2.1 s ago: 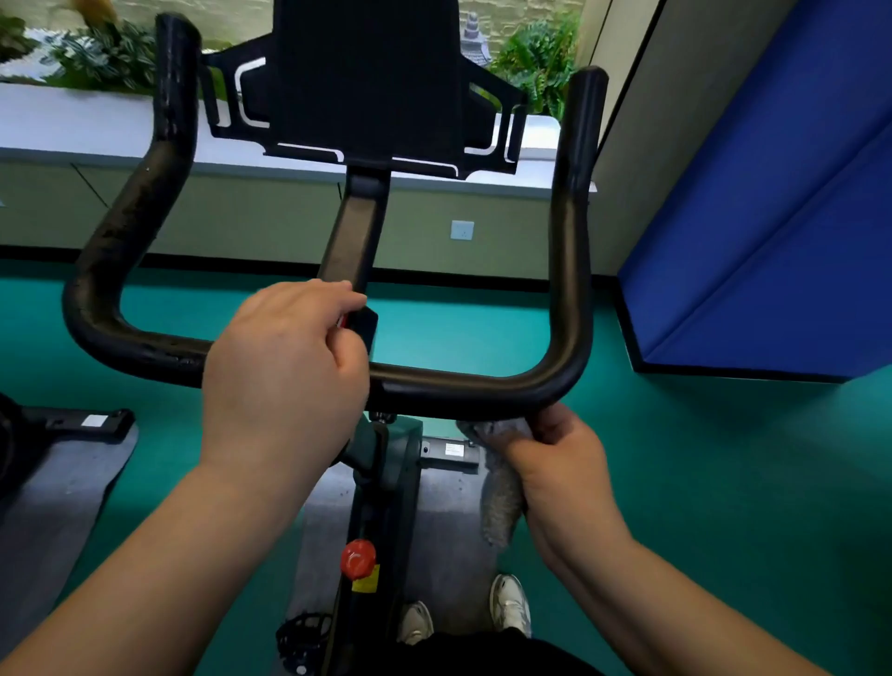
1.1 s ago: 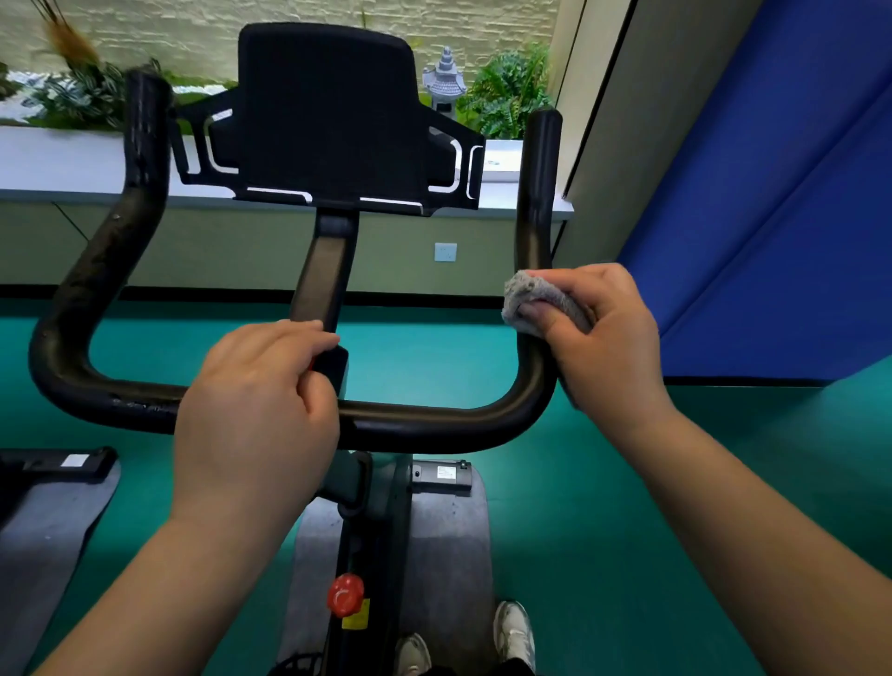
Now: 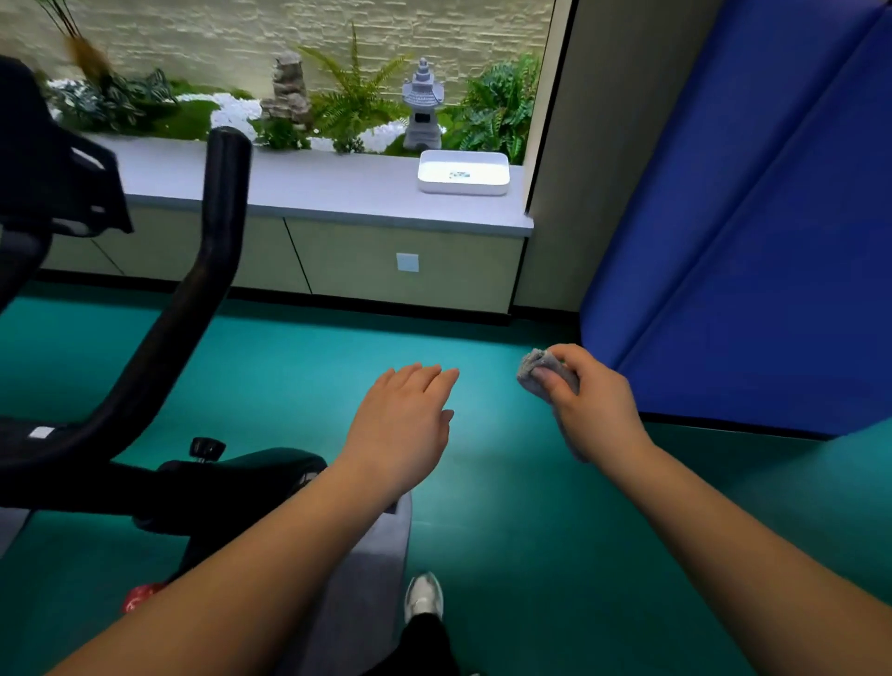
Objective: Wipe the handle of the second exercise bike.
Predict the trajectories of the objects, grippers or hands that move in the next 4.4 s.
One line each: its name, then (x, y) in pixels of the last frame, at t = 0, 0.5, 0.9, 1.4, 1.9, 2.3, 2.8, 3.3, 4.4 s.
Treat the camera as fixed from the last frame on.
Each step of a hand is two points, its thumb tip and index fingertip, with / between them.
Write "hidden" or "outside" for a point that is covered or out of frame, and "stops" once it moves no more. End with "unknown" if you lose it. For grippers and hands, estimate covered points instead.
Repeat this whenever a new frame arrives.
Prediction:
small gray cleaning cloth: (546, 372) (551, 273) (527, 218) (450, 170) (338, 154) (244, 159) (123, 173) outside outside
left hand: (448, 407)/(454, 363) (454, 325)/(451, 303) (451, 275)/(444, 256) (405, 233)/(390, 219) (308, 213)/(292, 203) (225, 217)/(203, 210) (143, 230)/(112, 235) (24, 288)/outside outside
right hand: (539, 368)/(538, 368) (545, 270)/(543, 270) (522, 215)/(522, 218) (446, 169)/(446, 173) (334, 154)/(337, 158) (239, 157)/(244, 162) (119, 172)/(122, 177) outside outside

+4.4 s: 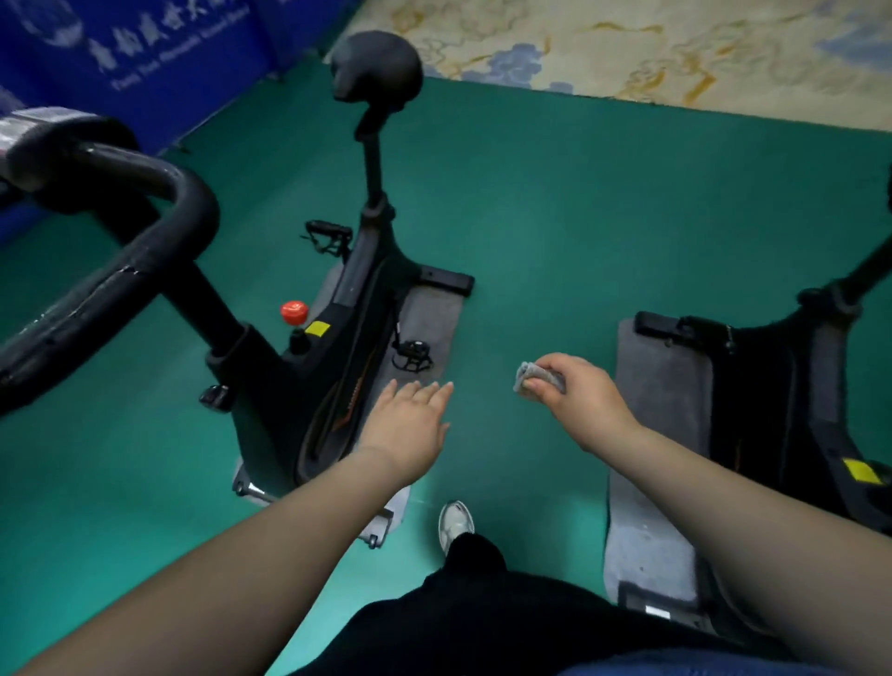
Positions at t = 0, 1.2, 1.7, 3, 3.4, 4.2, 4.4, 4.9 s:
small gray cleaning cloth: (537, 376) (322, 226) (168, 108) outside outside outside outside outside
left hand: (446, 416)/(449, 372) (339, 306)/(297, 298) (249, 229)/(187, 223) outside outside outside outside outside
right hand: (527, 381)/(531, 375) (320, 231)/(315, 232) (147, 113)/(117, 93) outside outside outside outside outside

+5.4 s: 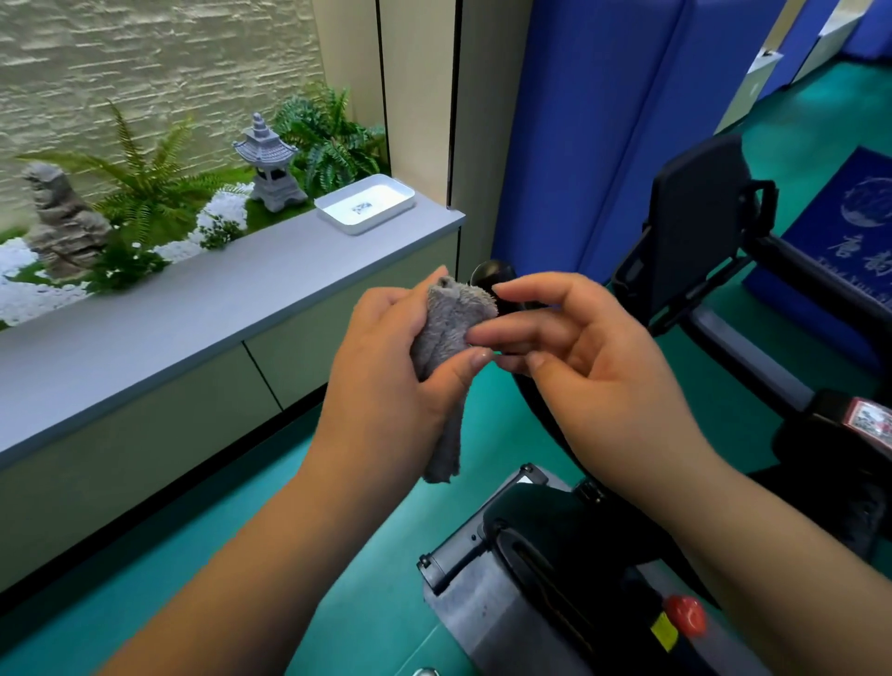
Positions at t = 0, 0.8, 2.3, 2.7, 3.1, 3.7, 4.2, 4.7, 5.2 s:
small gray cleaning cloth: (449, 355) (475, 362) (485, 359) (478, 325) (544, 320) (576, 391) (589, 404) (590, 397) (613, 435)
left hand: (489, 349)/(473, 304) (479, 313)/(467, 302) (473, 316)/(472, 301) (483, 336)/(464, 299) (538, 325)/(526, 291) (571, 386)/(564, 359) (582, 399)/(573, 372) (594, 398)/(577, 370) (607, 437)/(607, 403)
right hand: (531, 358)/(494, 301) (520, 315)/(510, 274) (531, 326)/(514, 270) (570, 327)/(543, 291) (607, 326)/(604, 261) (608, 329)/(602, 251) (605, 325)/(600, 251) (612, 325)/(607, 252) (615, 330)/(603, 256)

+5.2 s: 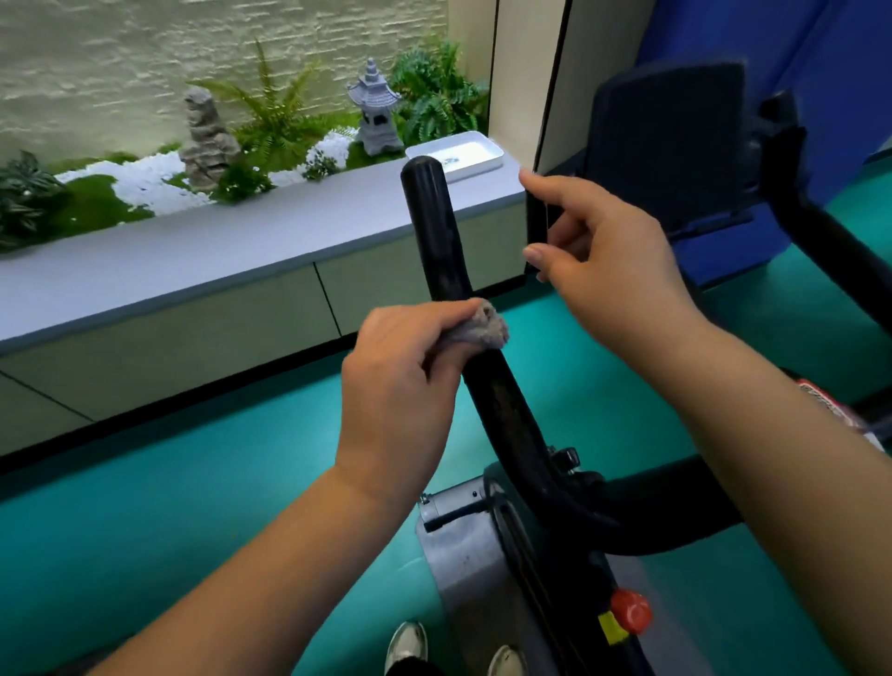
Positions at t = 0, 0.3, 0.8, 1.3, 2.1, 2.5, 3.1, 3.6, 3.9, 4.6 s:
small gray cleaning cloth: (478, 328) (441, 331) (443, 358) (455, 266) (503, 311) (494, 301) (514, 324) (502, 336) (519, 377) (529, 407)
left hand: (474, 329)/(477, 294) (429, 304)/(412, 285) (428, 319)/(432, 319) (455, 268)/(456, 242) (510, 319)/(526, 310) (509, 310)/(515, 306) (522, 318)/(523, 311) (501, 337)/(501, 308) (512, 374)/(512, 339) (524, 406)/(524, 370)

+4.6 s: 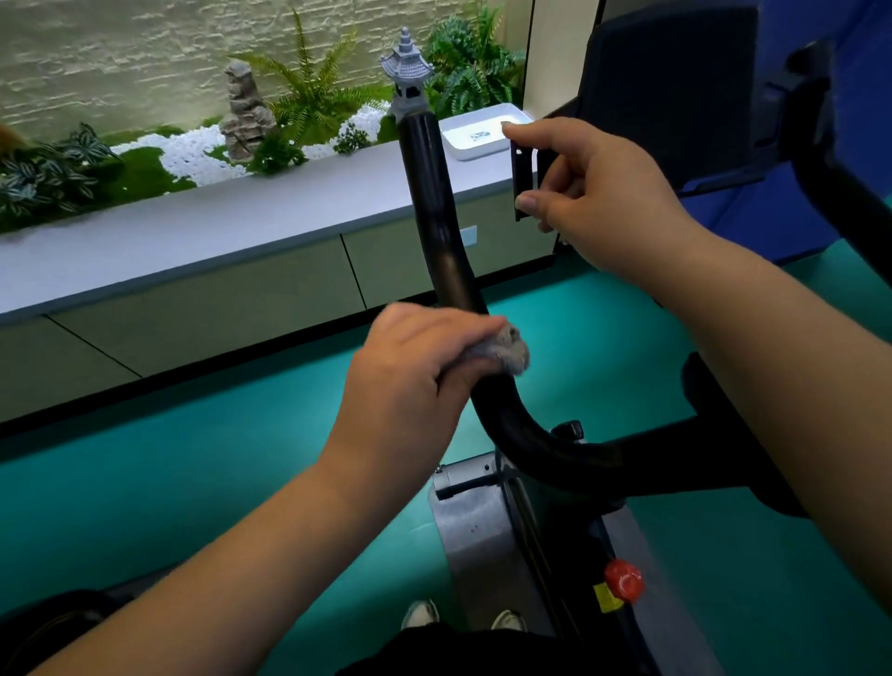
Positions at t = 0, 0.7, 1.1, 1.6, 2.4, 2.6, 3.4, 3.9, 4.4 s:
small gray cleaning cloth: (499, 350) (509, 373) (514, 383) (465, 386) (484, 434) (462, 394) (534, 362) (553, 412) (586, 427)
left hand: (493, 348)/(497, 315) (503, 372)/(506, 338) (509, 382)/(515, 349) (453, 370)/(439, 354) (456, 380)/(472, 377) (435, 350)/(452, 346) (538, 349)/(542, 339) (556, 400)/(535, 398) (603, 403)/(589, 406)
right hand: (518, 196)/(504, 120) (520, 197)/(508, 124) (522, 192)/(507, 123) (520, 193)/(507, 123) (522, 192)/(508, 124) (521, 193)/(508, 122) (522, 194)/(511, 120) (524, 194)/(513, 122) (549, 236)/(528, 141)

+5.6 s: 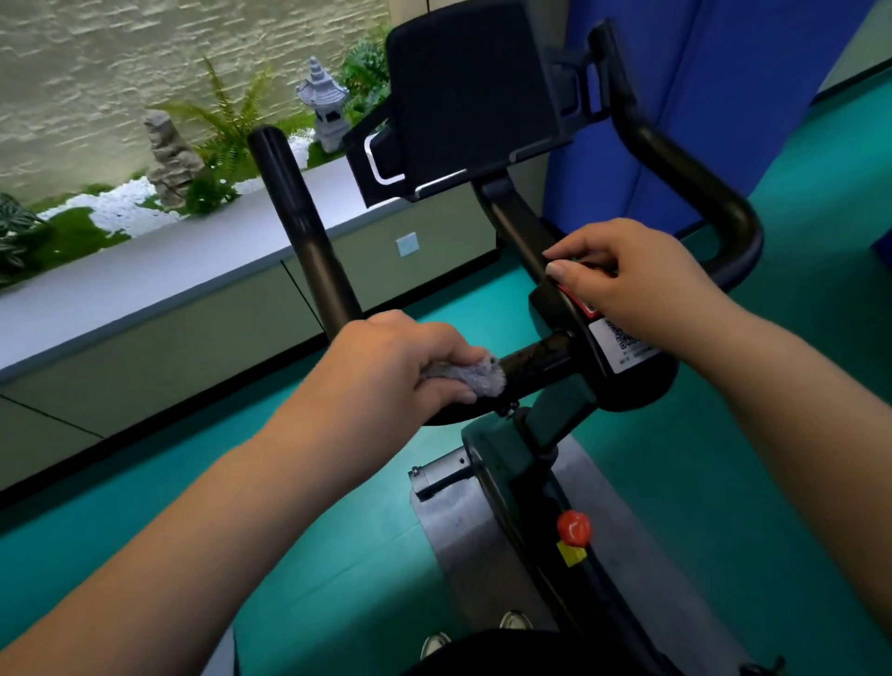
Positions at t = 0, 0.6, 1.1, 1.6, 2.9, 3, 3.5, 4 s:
small gray cleaning cloth: (471, 376) (541, 355) (574, 347) (522, 334) (582, 440) (575, 473) (534, 460) (540, 480)
left hand: (478, 388)/(493, 352) (545, 358)/(551, 323) (573, 357)/(572, 325) (528, 333)/(526, 315) (594, 453)/(589, 400) (601, 493)/(586, 438) (553, 426)/(533, 405) (548, 463)/(528, 432)
right hand: (548, 264)/(540, 257) (556, 259)/(544, 261) (560, 258)/(560, 268) (560, 260)/(557, 273) (560, 255)/(554, 270) (560, 255)/(555, 269) (558, 255)/(555, 270) (580, 438)/(582, 403)

